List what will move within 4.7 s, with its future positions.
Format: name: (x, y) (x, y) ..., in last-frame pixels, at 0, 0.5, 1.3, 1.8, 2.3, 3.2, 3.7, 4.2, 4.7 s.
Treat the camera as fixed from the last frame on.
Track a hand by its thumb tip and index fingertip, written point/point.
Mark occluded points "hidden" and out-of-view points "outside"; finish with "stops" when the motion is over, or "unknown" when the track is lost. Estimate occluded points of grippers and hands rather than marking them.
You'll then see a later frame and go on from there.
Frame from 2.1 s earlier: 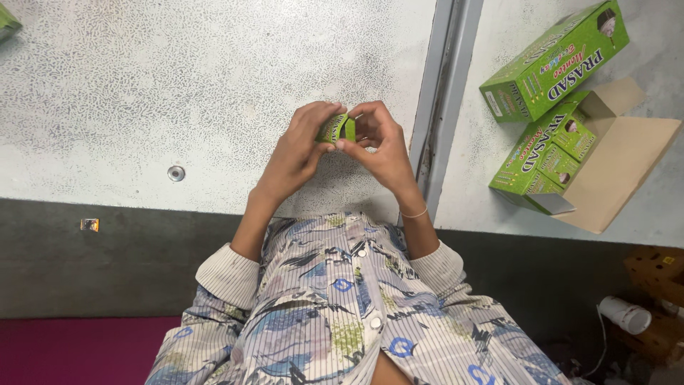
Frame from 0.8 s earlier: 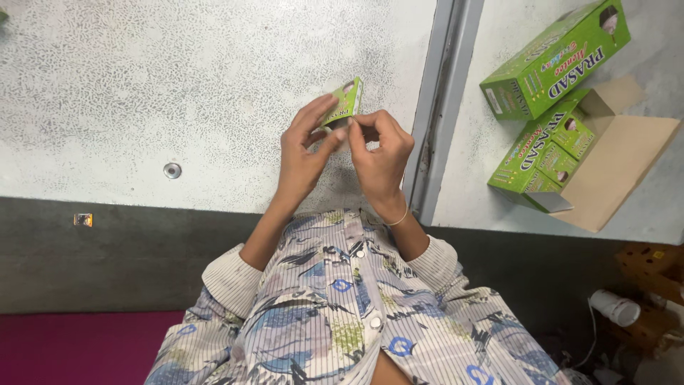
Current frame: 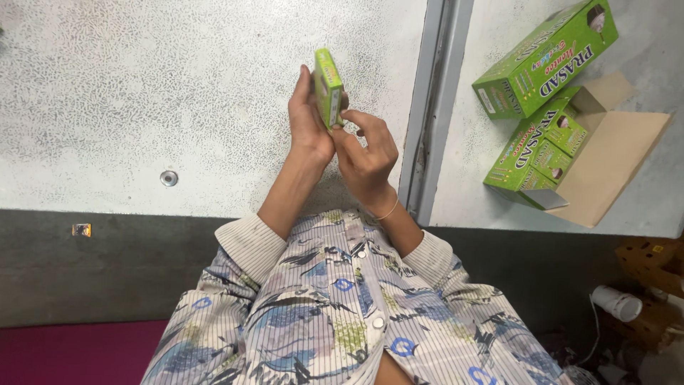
small green candle box: (328, 88) (377, 86) (400, 86) (347, 50) (270, 50) (270, 50) (270, 50) (270, 50) (281, 53)
bunch of pink and blue candles: hidden (341, 109) (349, 97) (338, 112) (347, 112) (370, 113) stops
pink striped candle: hidden hidden hidden hidden hidden (378, 122) (421, 157) (415, 140) (312, 65)
left hand: (304, 71)/(328, 74) (329, 82)/(352, 83) (334, 71)/(352, 70) (333, 95)/(347, 105) (345, 116)/(354, 95) (373, 137)/(370, 105) (405, 165)/(404, 149) (393, 150)/(395, 136) (273, 83)/(276, 18)
right hand: (337, 132)/(339, 132) (358, 125)/(361, 132) (375, 129)/(380, 139) (368, 66)/(375, 62) (351, 62)/(336, 46) (394, 125)/(397, 122) (428, 155)/(443, 151) (430, 138)/(451, 134) (327, 55)/(330, 56)

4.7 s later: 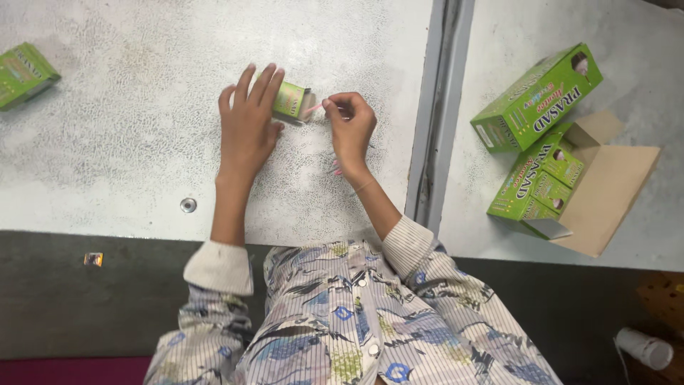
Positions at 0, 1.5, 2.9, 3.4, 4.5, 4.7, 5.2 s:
small green candle box: (284, 98) (291, 113) (291, 113) (291, 113) (283, 115) stops
blue striped candle: hidden (363, 137) (404, 179) (401, 179) (322, 122) (318, 115) hidden
left hand: (275, 126)/(278, 71) (355, 153)/(350, 115) (375, 180)/(380, 167) (374, 180)/(379, 167) (272, 139)/(257, 88) (270, 142)/(256, 97) (272, 139)/(262, 105)
right hand: (326, 100)/(328, 101) (373, 141)/(376, 140) (430, 185)/(433, 173) (421, 180)/(433, 174) (339, 117)/(339, 116) (328, 110)/(328, 110) (318, 123)/(310, 116)

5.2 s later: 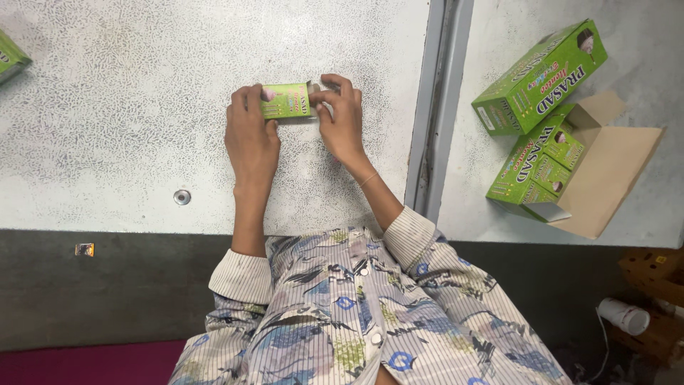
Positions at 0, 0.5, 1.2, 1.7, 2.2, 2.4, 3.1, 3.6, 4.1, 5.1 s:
pink striped candle: hidden (346, 157) (346, 157) (346, 157) (349, 154) (366, 149) (449, 191) (441, 196) (443, 191) (330, 100)
left hand: (271, 124)/(259, 88) (273, 114)/(271, 98) (317, 130)/(319, 121) (323, 132)/(324, 124) (339, 140)/(339, 132) (363, 149)/(364, 136) (400, 192)/(400, 186) (400, 195)/(395, 180) (398, 192)/(395, 177) (273, 111)/(246, 82)
right hand: (318, 106)/(310, 99) (362, 127)/(355, 121) (357, 150)/(359, 146) (359, 157)/(362, 153) (364, 154)/(366, 151) (373, 151)/(377, 148) (454, 194)/(483, 188) (458, 204)/(477, 190) (455, 193)/(477, 186) (343, 95)/(342, 92)

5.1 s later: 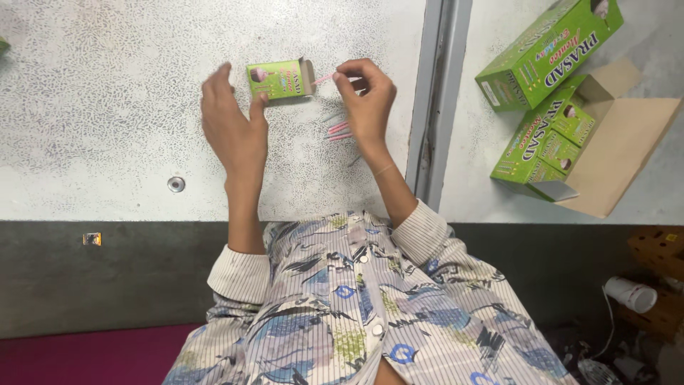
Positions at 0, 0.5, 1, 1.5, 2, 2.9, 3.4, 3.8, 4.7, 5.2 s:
blue striped candle: hidden hidden hidden (347, 108) (383, 134) (401, 157) (399, 152) (393, 141) (315, 78) hidden
left hand: (262, 92)/(230, 62) (271, 104)/(252, 73) (290, 88)/(289, 82) (347, 117)/(338, 89) (357, 134)/(356, 125) (364, 149)/(361, 139) (363, 153)/(361, 146) (349, 136)/(344, 122) (273, 95)/(243, 76) (286, 97)/(257, 74)
right hand: (337, 73)/(336, 70) (311, 84)/(310, 80) (352, 102)/(346, 96) (362, 106)/(363, 105) (399, 132)/(417, 131) (411, 163)/(435, 153) (417, 153)/(434, 141) (425, 131)/(428, 123) (322, 77)/(321, 73) (318, 86)/(314, 80)

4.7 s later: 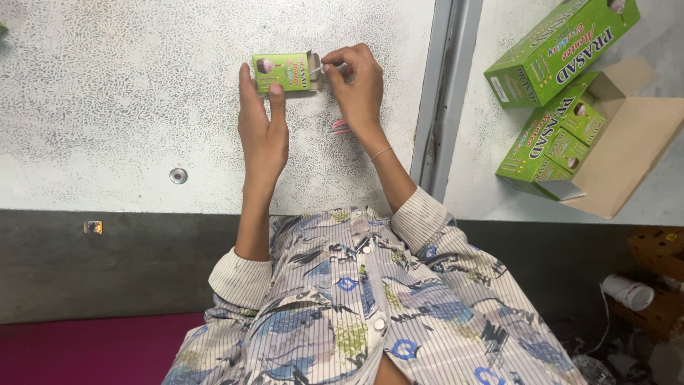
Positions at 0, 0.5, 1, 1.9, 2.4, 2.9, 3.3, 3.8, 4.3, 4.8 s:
blue striped candle: (350, 91) (350, 91) (350, 91) (391, 99) (397, 122) (411, 146) (416, 151) stops
left hand: (276, 87)/(245, 66) (289, 88)/(260, 65) (279, 86)/(255, 54) (376, 127)/(371, 106) (373, 140)/(372, 125) (381, 155)/(378, 143) (385, 158)/(382, 146) (387, 157)/(385, 145) (383, 154)/(382, 143) (383, 145)/(380, 136)
right hand: (326, 69)/(325, 64) (322, 78)/(318, 72) (353, 89)/(349, 84) (390, 105)/(400, 68) (407, 119)/(413, 109) (431, 142)/(435, 133) (440, 148)/(442, 139) (441, 148)/(443, 142) (437, 150)/(444, 142) (427, 153)/(435, 147)

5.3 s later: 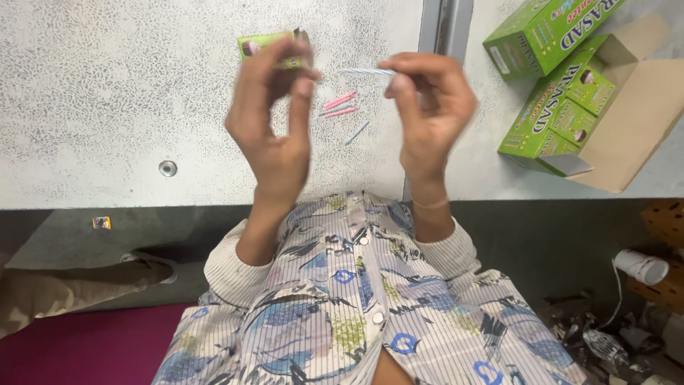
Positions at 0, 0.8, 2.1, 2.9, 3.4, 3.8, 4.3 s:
blue striped candle: (367, 72) (302, 62) hidden hidden hidden hidden hidden
pink striped candle: hidden hidden hidden (369, 103) (377, 112) (382, 120) (388, 132)
left hand: (309, 84)/(291, 56) (276, 79)/(232, 55) (311, 90)/(314, 76) (348, 106)/(347, 92) (353, 114)/(351, 101) (356, 124)/(354, 110) (363, 137)/(359, 123)
right hand: (393, 78)/(396, 72) (306, 61)/(307, 58) (349, 104)/(351, 98) (379, 110)/(388, 101) (394, 111)/(409, 104) (403, 119)/(413, 110) (414, 132)/(417, 122)

